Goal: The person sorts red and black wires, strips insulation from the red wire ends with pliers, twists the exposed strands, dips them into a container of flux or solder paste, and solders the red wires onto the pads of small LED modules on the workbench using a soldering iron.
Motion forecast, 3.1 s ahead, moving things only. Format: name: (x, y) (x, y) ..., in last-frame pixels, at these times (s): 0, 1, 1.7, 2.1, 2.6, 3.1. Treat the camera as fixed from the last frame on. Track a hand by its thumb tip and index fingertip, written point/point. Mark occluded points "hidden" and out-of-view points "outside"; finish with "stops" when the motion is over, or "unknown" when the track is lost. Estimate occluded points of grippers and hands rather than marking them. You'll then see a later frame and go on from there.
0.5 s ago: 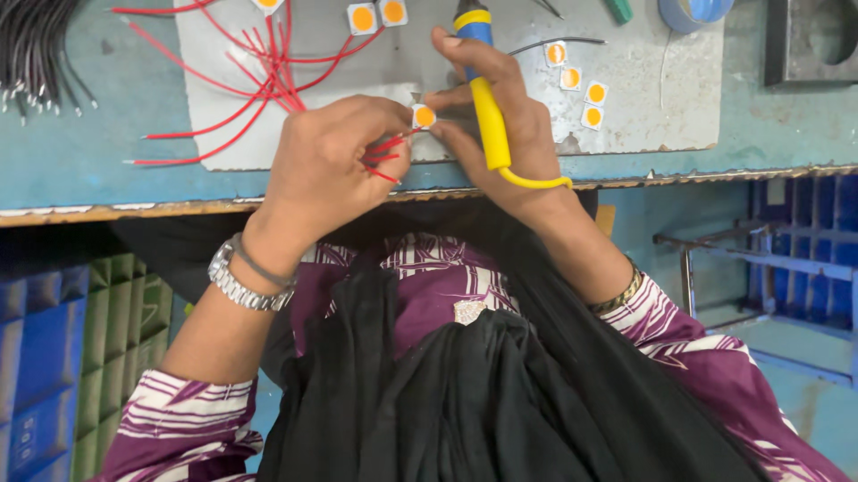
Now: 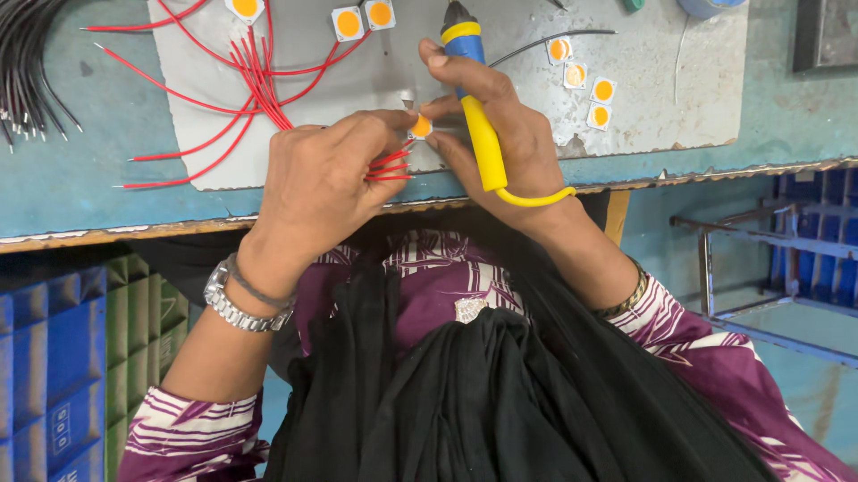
yellow and blue soldering iron: (473, 102) (614, 162) (607, 155) (622, 150) (625, 146) (637, 135)
right hand: (432, 138)/(444, 74) (648, 157)/(650, 132) (584, 143)/(589, 134) (589, 143)/(585, 132) (581, 132)/(582, 126) (601, 121)/(600, 117)

